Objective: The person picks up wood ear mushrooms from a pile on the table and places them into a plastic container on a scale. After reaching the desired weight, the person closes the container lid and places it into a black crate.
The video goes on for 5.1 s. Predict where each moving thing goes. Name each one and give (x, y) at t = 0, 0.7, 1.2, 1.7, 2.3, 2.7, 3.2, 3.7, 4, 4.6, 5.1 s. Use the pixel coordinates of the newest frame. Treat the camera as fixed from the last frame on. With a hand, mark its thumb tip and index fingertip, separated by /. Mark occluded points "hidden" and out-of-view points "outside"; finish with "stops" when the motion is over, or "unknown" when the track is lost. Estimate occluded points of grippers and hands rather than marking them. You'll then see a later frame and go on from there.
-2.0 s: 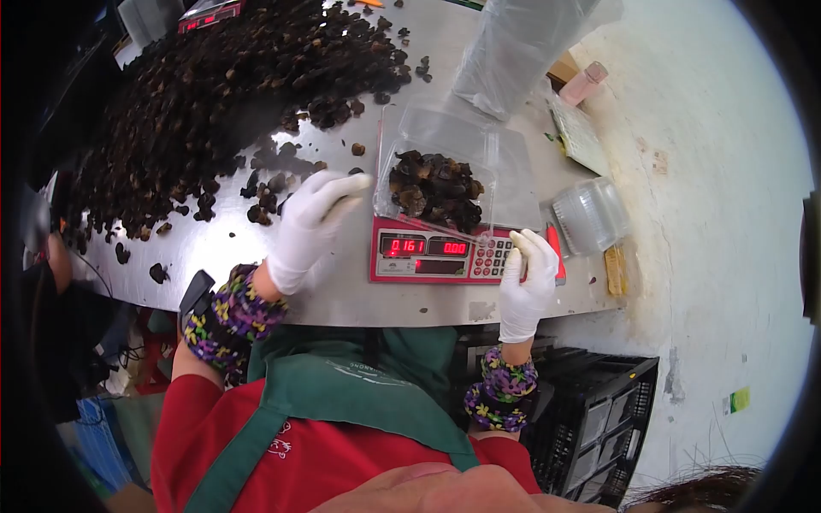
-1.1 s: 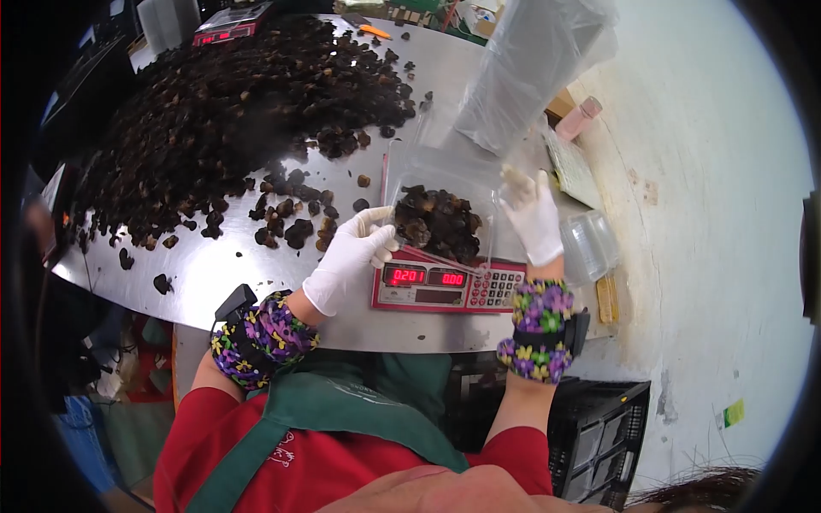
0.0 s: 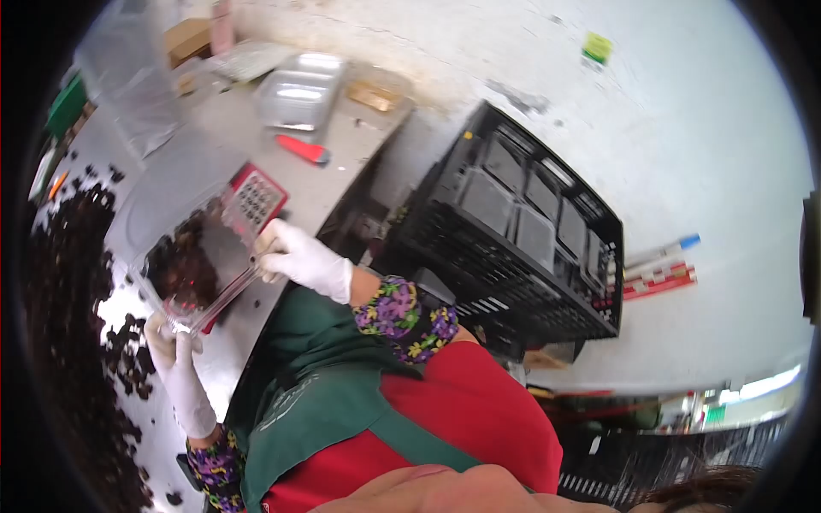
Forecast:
clear plastic clamshell container: (196, 263) (509, 188) hidden hidden hidden hidden hidden hidden hidden hidden hidden
clear plastic clamshell container: hidden hidden hidden hidden hidden hidden hidden hidden hidden (314, 99) (118, 285)
left hand: (183, 329)/(168, 308) (239, 322)/(237, 301) (203, 390)/(198, 380) (263, 487)/(258, 484) (280, 440)/(279, 439) (271, 432)/(269, 432) (238, 479)/(236, 478) (143, 444)/(134, 440) (128, 381)/(113, 374) (163, 384)/(149, 378) (130, 362)/(128, 362)
right hand: (261, 262)/(259, 251) (539, 185)/(551, 164) (614, 258)/(626, 252) (359, 305)/(356, 307) (317, 300)/(315, 305) (319, 291)/(317, 298) (383, 308)/(382, 312) (350, 135)/(347, 115) (344, 115)/(346, 98) (357, 78)/(365, 74) (204, 278)/(179, 258)

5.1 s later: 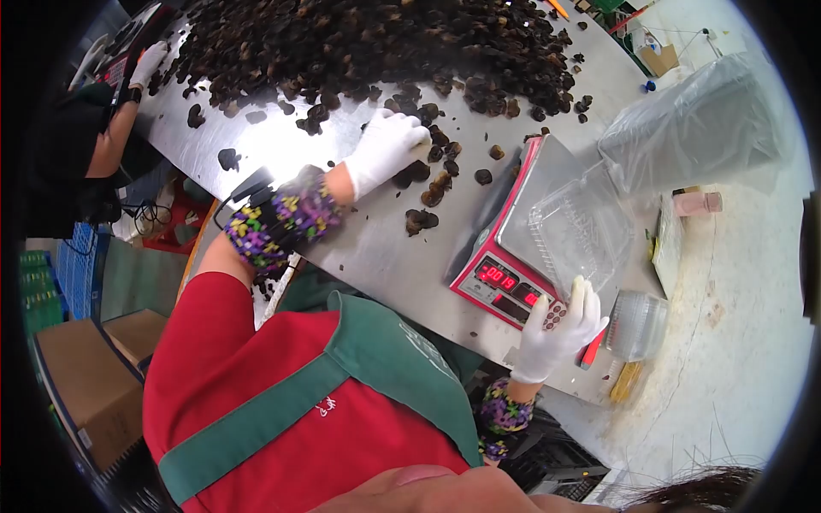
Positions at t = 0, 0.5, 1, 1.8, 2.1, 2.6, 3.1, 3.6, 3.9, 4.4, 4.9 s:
handful of wood ear mushrooms: hidden (411, 155) (439, 154) (422, 203) (412, 202) (411, 208) (420, 214) (612, 247) (572, 260) stops
left hand: (419, 149)/(417, 144) (280, 188)/(272, 166) (427, 154)/(436, 126) (435, 226)/(444, 206) (407, 169)/(413, 124) (395, 259)/(415, 197) (441, 207)/(446, 197) (628, 262)/(633, 242) (617, 245)/(624, 209) (457, 83)/(457, 84) (310, 164)/(309, 161)
right hand: (546, 294)/(571, 279) (402, 285)/(402, 260) (398, 253)/(430, 213) (405, 254)/(448, 220) (395, 254)/(447, 216) (415, 226)/(457, 198) (446, 215)/(462, 192) (629, 264)/(630, 239) (617, 268)/(628, 247) (399, 269)/(389, 251) (398, 268)/(389, 252)

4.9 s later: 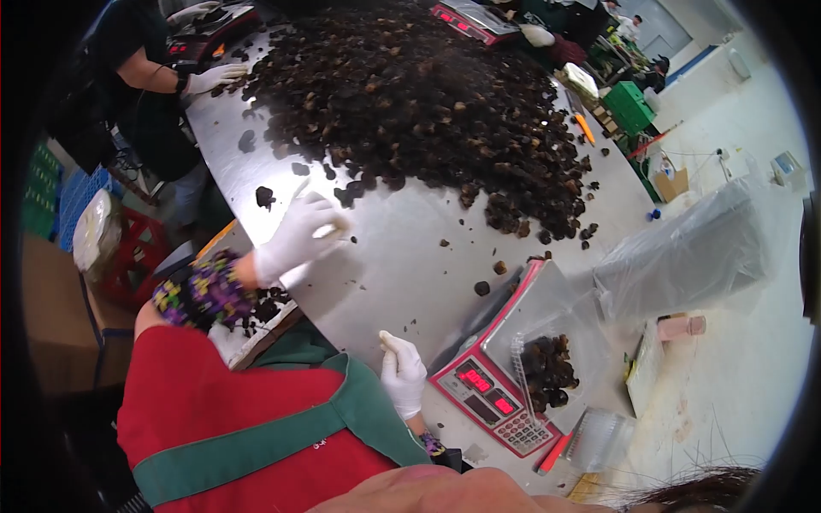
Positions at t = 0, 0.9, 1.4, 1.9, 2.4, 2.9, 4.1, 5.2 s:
handful of wood ear mushrooms: hidden (430, 158) (412, 253) (410, 260) (426, 261) (426, 261) (426, 261) (406, 251)
left hand: (340, 234)/(340, 232) (451, 182)/(455, 152) (373, 300)/(388, 294) (386, 249)/(393, 239) (462, 226)/(463, 226) (275, 233)/(271, 229) (250, 246)/(245, 239) (362, 279)/(368, 218)

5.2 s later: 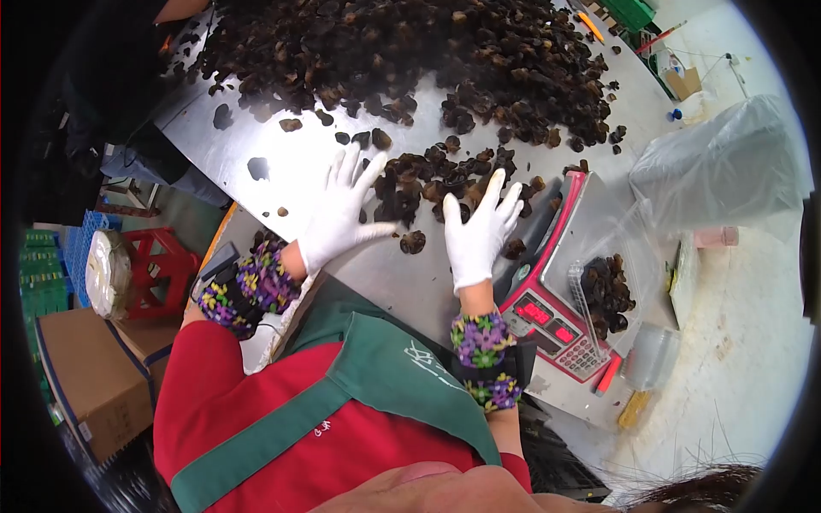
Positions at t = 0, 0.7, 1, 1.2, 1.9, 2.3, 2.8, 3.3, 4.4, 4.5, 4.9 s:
left hand: (392, 226)/(384, 158) (176, 126)/(157, 135) (209, 68)/(188, 82) (209, 65)/(201, 72) (197, 76)/(193, 72) (192, 86)/(193, 82) (203, 76)/(210, 73) (207, 82)/(216, 78) (202, 74)/(205, 72) stops
right hand: (444, 201)/(500, 172) (340, 258)/(365, 197) (346, 242)/(346, 208) (358, 233)/(356, 199) (345, 237)/(364, 187) (348, 238)/(366, 187) stops

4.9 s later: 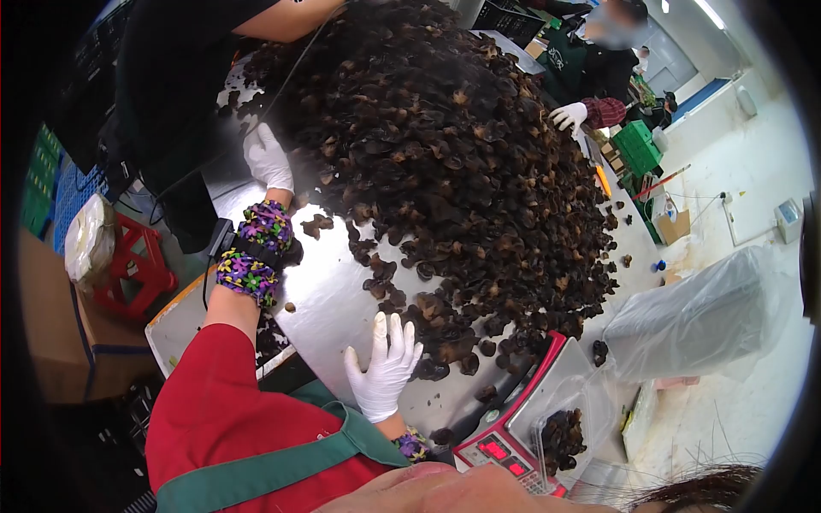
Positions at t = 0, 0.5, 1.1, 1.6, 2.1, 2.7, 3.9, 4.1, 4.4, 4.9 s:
left hand: (260, 123)/(262, 123) (257, 124)/(255, 116) (316, 265)/(324, 250) (370, 316)/(369, 309) (395, 281)/(394, 271) (354, 284)/(352, 285) (223, 312)/(229, 307) (279, 319)/(283, 298) (362, 334)/(364, 300) (359, 328)/(355, 298)
right hand: (350, 350)/(380, 316) (373, 396)/(390, 373) (392, 426)/(410, 404) (393, 427)/(407, 405) (395, 426)/(407, 406) (396, 426)/(406, 407) (393, 427)/(400, 408) stops

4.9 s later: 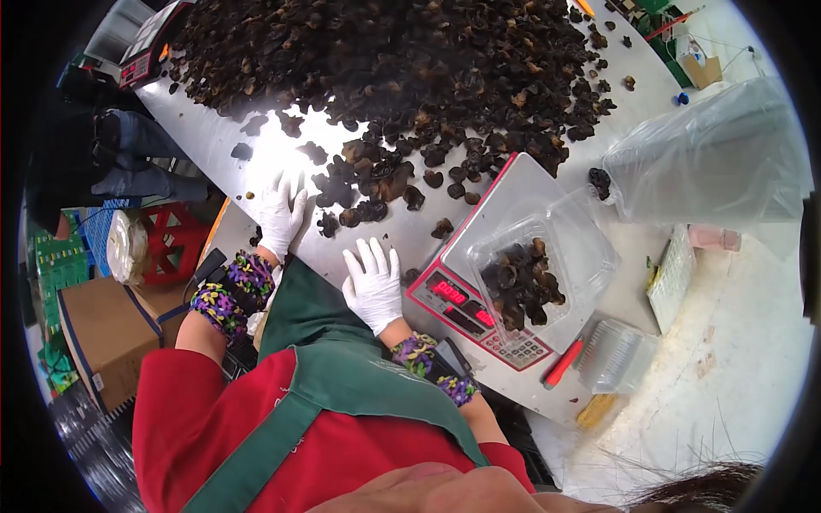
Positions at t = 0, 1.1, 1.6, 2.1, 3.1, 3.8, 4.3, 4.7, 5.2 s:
handful of wood ear mushrooms: (364, 183) (364, 183) (364, 183) (364, 183) (364, 183) (378, 179) (361, 206) (363, 205) (356, 170)
left hand: (303, 192)/(291, 168) (311, 192)/(303, 169) (230, 434)/(221, 429) (236, 441)/(243, 438) (122, 283)/(109, 255) (367, 193)/(360, 137) (337, 214)/(337, 174) (344, 212)/(346, 162) (375, 151)/(382, 152)
right hand: (350, 280)/(349, 251) (350, 277)/(350, 251) (348, 273)/(350, 250) (355, 265)/(357, 243) (352, 276)/(349, 252) (365, 215)/(385, 180) (348, 236)/(374, 206) (344, 235)/(391, 197) (354, 184)/(387, 154)

